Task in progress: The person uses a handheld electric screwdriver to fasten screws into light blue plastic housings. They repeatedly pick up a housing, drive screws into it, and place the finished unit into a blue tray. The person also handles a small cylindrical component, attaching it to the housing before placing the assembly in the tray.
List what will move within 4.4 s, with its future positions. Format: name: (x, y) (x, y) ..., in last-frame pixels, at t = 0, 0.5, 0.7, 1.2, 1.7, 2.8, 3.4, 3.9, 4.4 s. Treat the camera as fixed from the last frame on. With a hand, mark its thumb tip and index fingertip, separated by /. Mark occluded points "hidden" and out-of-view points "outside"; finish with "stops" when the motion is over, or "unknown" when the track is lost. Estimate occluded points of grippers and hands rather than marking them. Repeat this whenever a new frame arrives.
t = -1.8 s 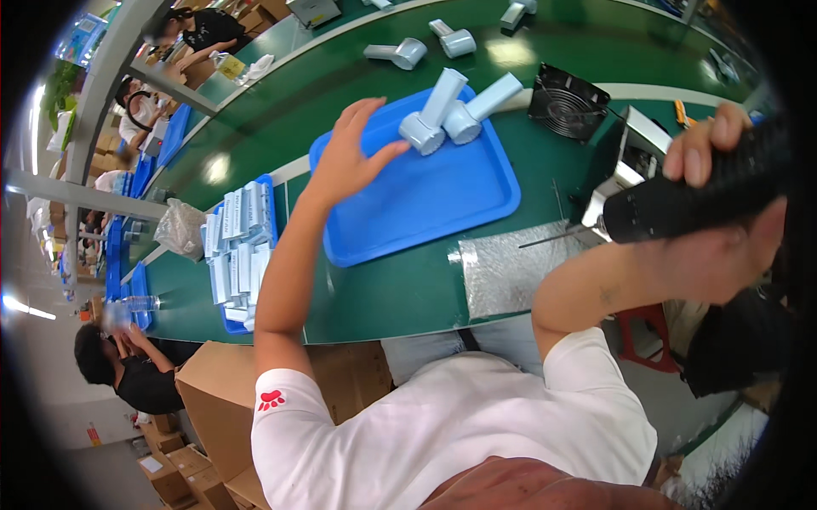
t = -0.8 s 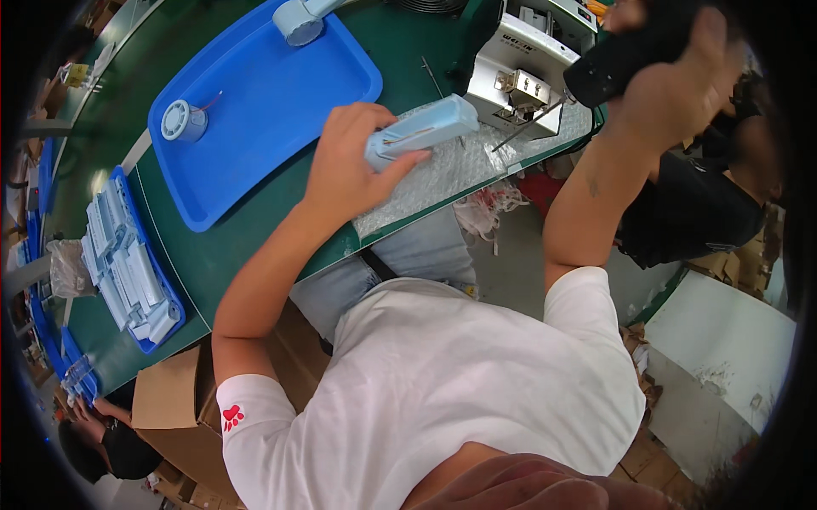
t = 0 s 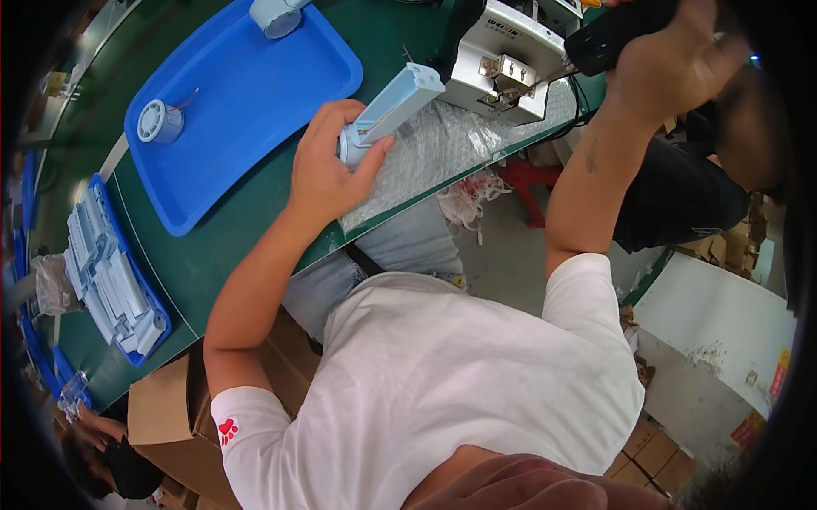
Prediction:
black electric screwdriver: (622, 33) (612, 29) (609, 27) (599, 23) (595, 21) (590, 19) (589, 18) hidden hidden

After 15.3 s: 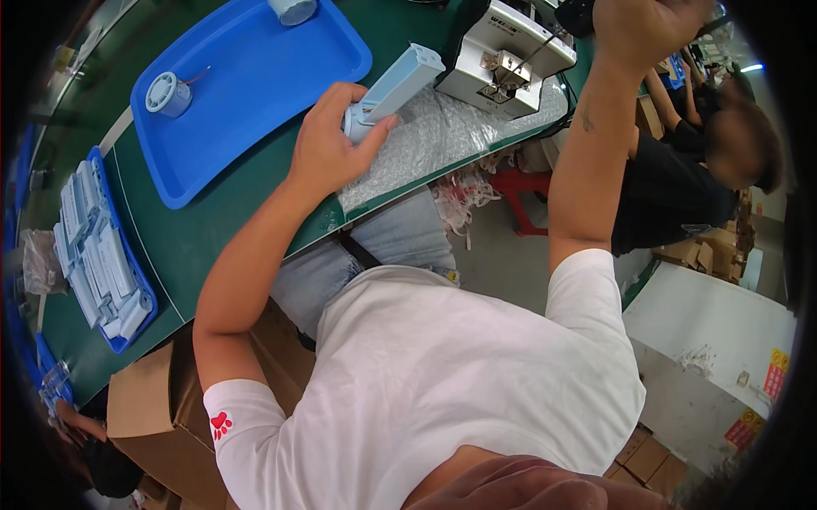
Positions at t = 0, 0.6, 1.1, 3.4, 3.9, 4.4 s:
black electric screwdriver: (578, 14) (579, 20) (581, 22) (603, 25) (599, 25) (589, 21)

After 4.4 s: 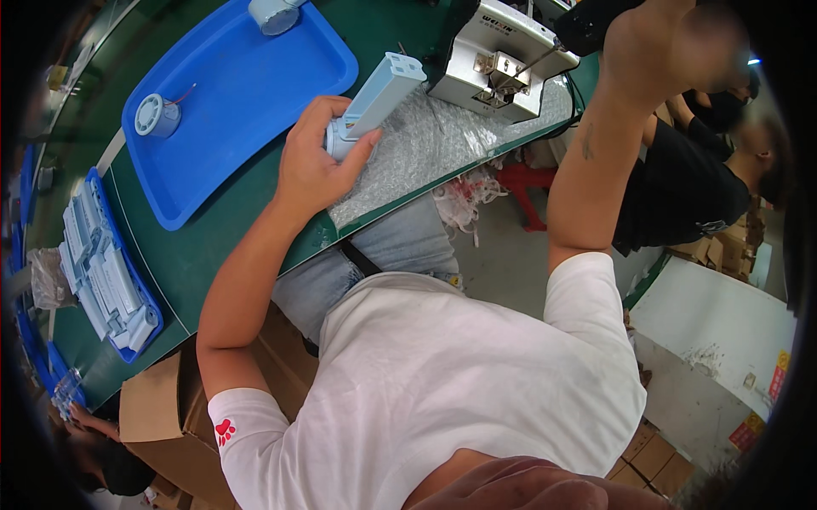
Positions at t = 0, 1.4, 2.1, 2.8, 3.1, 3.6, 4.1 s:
black electric screwdriver: (595, 22) (560, 4) (561, 19) outside (621, 10) (599, 13) (620, 31)
light blue plastic housing: (373, 105) (404, 120) (406, 116) (367, 111) stops
left hand: (375, 137)/(356, 112) (391, 145)/(372, 119) (389, 146)/(372, 122) (371, 138)/(355, 114) stops

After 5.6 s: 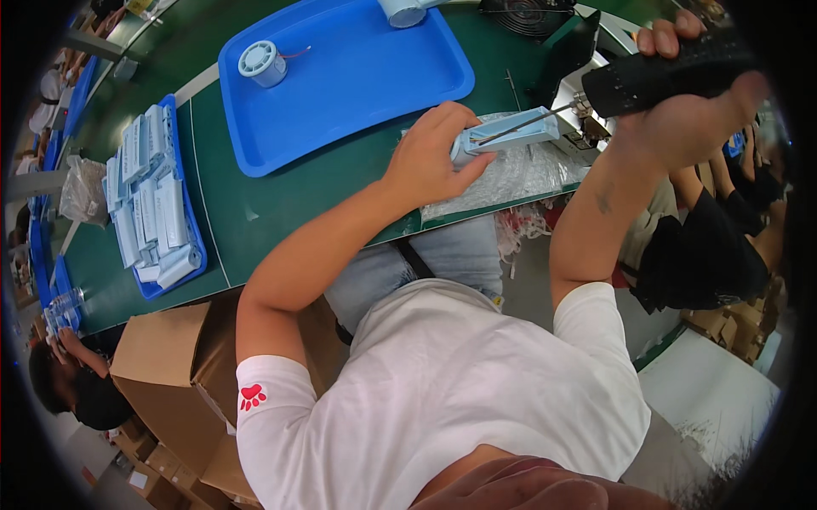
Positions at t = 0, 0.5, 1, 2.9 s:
black electric screwdriver: (664, 76) (708, 98) (742, 119) hidden
light blue plastic housing: (502, 134) (490, 132) (479, 122) (508, 125)

